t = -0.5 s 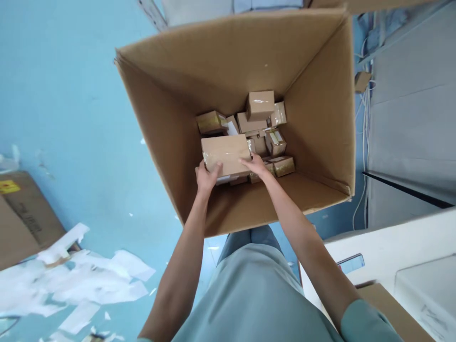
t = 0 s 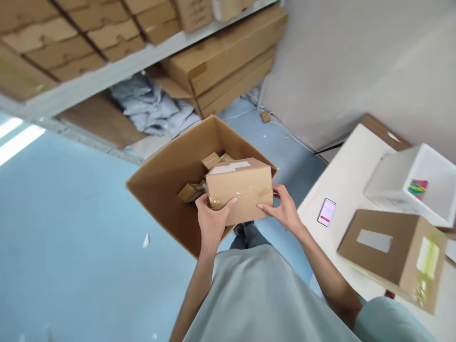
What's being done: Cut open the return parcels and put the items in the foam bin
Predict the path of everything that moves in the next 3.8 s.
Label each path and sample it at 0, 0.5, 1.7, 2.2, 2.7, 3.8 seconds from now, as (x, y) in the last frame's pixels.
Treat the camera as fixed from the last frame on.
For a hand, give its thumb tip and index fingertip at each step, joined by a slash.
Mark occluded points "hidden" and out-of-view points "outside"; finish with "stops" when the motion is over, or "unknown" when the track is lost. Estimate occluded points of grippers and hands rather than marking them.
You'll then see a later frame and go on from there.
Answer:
taped cardboard parcel with white labels: (239, 191) (354, 216) (393, 237) (393, 237) (393, 237) hidden
left hand: (232, 200)/(211, 190) (364, 247)/(383, 235) (345, 259)/(347, 253) (240, 238)/(243, 231) (217, 227)/(218, 222) (242, 207)/(241, 213)
right hand: (258, 204)/(265, 190) (356, 269)/(353, 262) (363, 268)/(354, 263) (270, 234)/(267, 233) (244, 210)/(242, 209) unknown

